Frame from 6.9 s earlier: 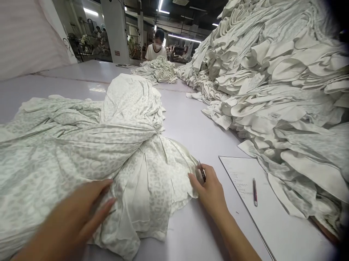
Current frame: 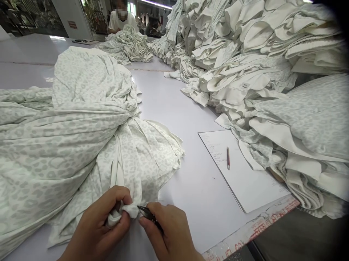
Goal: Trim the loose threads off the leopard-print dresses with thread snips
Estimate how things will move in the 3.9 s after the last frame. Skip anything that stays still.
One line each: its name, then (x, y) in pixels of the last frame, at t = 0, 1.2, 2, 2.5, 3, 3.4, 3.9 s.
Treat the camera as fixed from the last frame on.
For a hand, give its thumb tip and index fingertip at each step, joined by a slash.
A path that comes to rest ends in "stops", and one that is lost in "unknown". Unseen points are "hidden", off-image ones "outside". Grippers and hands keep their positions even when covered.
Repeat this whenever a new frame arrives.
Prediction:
black thread snips: (150, 216) (150, 219) (151, 213) (159, 203) (179, 202) (190, 203) (171, 216)
bundle of leopard-print dresses: (90, 141) (91, 141) (91, 140) (91, 139) (94, 138) (94, 135) (96, 134)
left hand: (127, 207)/(129, 207) (131, 208)/(133, 209) (130, 207)/(134, 207) (114, 208)/(121, 211) (111, 185)/(114, 165) (140, 210)/(145, 199) (143, 205)/(145, 211)
right hand: (142, 219)/(143, 220) (145, 221)/(148, 223) (140, 217)/(142, 220) (152, 205)/(154, 212) (172, 200)/(173, 207) (182, 201)/(183, 208) (161, 220)/(167, 226)

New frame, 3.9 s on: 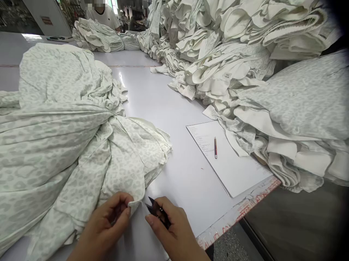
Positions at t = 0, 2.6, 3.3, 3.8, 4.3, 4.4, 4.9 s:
black thread snips: (158, 211) (166, 195) (157, 185) (157, 180) (158, 172) (169, 166) (161, 173)
bundle of leopard-print dresses: (71, 138) (72, 134) (76, 132) (76, 130) (75, 129) (74, 129) (78, 132)
left hand: (130, 204)/(133, 210) (129, 174)/(130, 161) (136, 173)/(141, 174) (137, 171)/(138, 170) (129, 169)/(129, 168) (133, 160)/(132, 160) (137, 181)/(130, 179)
right hand: (147, 216)/(154, 221) (158, 195)/(162, 200) (148, 187)/(152, 191) (148, 181)/(150, 187) (150, 173)/(152, 178) (161, 165)/(163, 173) (155, 177)/(156, 167)

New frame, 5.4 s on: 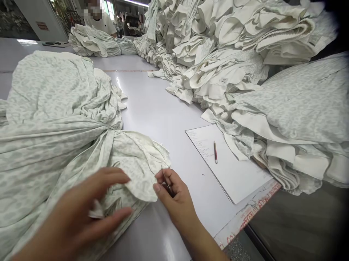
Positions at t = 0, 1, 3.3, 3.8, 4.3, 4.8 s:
black thread snips: (167, 186) (156, 209) hidden hidden (184, 203) (158, 203)
bundle of leopard-print dresses: (70, 145) (71, 145) (89, 140) (93, 137) (86, 140) (83, 139)
right hand: (155, 184)/(156, 180) (149, 208)/(149, 214) unknown

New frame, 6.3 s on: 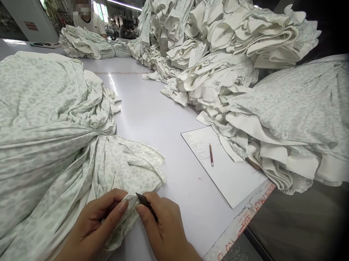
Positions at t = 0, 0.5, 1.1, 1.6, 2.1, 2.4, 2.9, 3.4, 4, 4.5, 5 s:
black thread snips: (146, 205) (177, 181) (176, 185) (157, 217) (159, 208) (150, 204) (144, 205) (177, 187) (182, 185) stops
bundle of leopard-print dresses: (63, 149) (70, 146) (80, 144) (76, 144) (74, 144) (70, 144) (66, 147) (69, 146) (81, 143) (94, 140) (84, 141)
left hand: (128, 200)/(132, 207) (158, 185)/(154, 183) (138, 212)/(144, 204) (123, 214)/(138, 215) (132, 205)/(130, 200) (132, 201)/(134, 199) (133, 206)/(138, 201) (125, 190)/(126, 192) (154, 173)/(150, 179) (152, 166)/(149, 172) (153, 177)/(153, 181)
right hand: (139, 205)/(139, 213) (176, 179)/(173, 191) (171, 185)/(171, 195) (145, 224)/(150, 227) (150, 210)/(156, 224) (139, 207)/(145, 217) (135, 208)/(142, 219) (171, 185)/(174, 197) (176, 182)/(178, 193) (175, 184)/(178, 193) (174, 184)/(177, 193)

